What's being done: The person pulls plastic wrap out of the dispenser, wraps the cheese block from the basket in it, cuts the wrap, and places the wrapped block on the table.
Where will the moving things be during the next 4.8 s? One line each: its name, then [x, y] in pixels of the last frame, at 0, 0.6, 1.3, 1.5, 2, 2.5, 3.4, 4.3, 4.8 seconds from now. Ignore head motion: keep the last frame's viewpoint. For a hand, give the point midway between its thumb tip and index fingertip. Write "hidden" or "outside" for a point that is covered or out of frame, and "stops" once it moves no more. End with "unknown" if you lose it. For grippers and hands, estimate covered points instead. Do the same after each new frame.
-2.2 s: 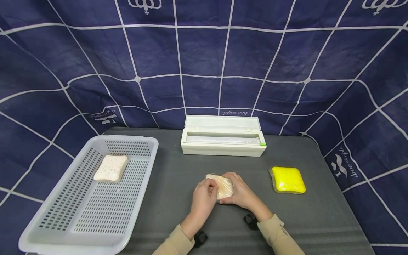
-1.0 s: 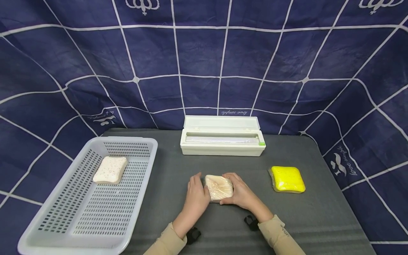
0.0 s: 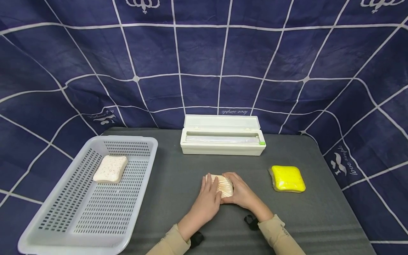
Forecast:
left hand: [215, 187] [206, 190] [209, 190] [208, 189] [208, 190] [208, 189] [207, 190] [198, 182] [202, 179]
right hand: [219, 190] [222, 187] [238, 184] [241, 183] [228, 185] [216, 187] [228, 186] [233, 181] [230, 177]

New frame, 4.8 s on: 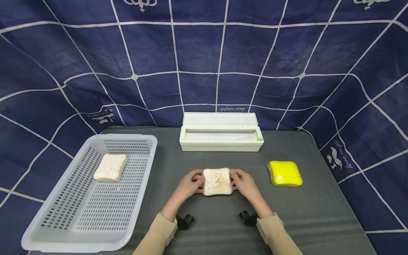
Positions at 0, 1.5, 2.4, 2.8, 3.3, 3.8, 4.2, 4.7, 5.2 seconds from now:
white speckled cheese block: [217, 182] [217, 183] [225, 183] [270, 191] [289, 198] stops
left hand: [202, 176] [198, 182] [193, 177] [193, 177] [194, 176] [193, 170] [195, 164] [195, 151] [187, 135]
right hand: [229, 173] [227, 184] [231, 183] [278, 193] [298, 200] [293, 191] [250, 170] [240, 152] [249, 135]

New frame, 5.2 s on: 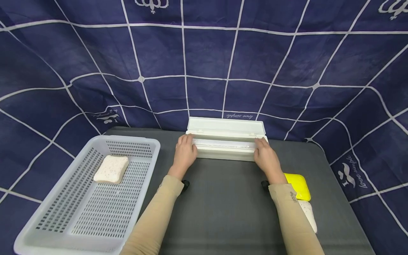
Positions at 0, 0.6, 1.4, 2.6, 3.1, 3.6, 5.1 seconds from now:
clear plastic wrap sheet: hidden hidden [227, 142] [229, 130] [231, 127] [232, 122] [234, 150]
left hand: [191, 141] [193, 139] [190, 133] [185, 112] [182, 103] [177, 95] [167, 135]
right hand: [256, 144] [257, 143] [259, 138] [275, 118] [285, 109] [295, 101] [307, 158]

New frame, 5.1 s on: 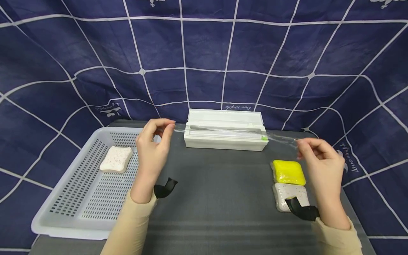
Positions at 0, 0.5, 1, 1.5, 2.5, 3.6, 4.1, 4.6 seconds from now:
clear plastic wrap sheet: [231, 136] [227, 159] [225, 172] [224, 175] [224, 172] [222, 179] stops
left hand: [168, 123] [171, 168] [175, 189] [177, 198] [180, 197] [182, 205] [175, 202] [167, 187]
right hand: [300, 143] [287, 188] [275, 204] [268, 210] [265, 202] [262, 212] stops

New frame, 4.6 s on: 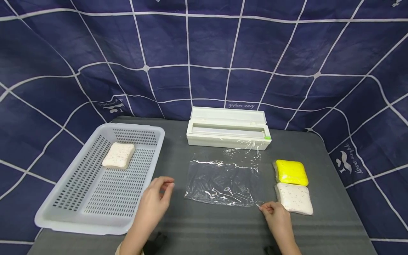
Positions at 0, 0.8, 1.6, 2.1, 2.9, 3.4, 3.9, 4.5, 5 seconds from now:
white speckled cheese block: [119, 156] [119, 156] [119, 156] [121, 155] [135, 121] [199, 144] [224, 167] [229, 174] [228, 176]
left hand: [169, 185] [95, 137] [108, 159] [108, 158] [122, 126] [188, 147] [216, 167] [223, 175] [222, 176]

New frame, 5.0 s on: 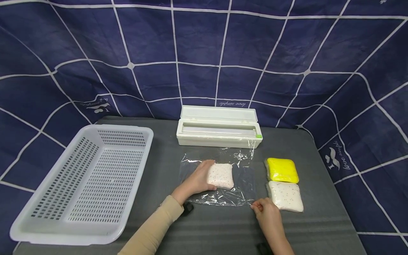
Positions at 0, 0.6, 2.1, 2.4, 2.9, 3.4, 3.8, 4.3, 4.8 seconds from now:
clear plastic wrap sheet: [217, 178] [217, 179] [218, 168] stops
left hand: [214, 177] [188, 202] [178, 178] [178, 174] [179, 176] [180, 180] [174, 176] [199, 182] [201, 185]
right hand: [253, 211] [252, 211] [256, 183] [255, 178] [252, 178] [248, 181] [249, 180] [235, 186] [230, 186]

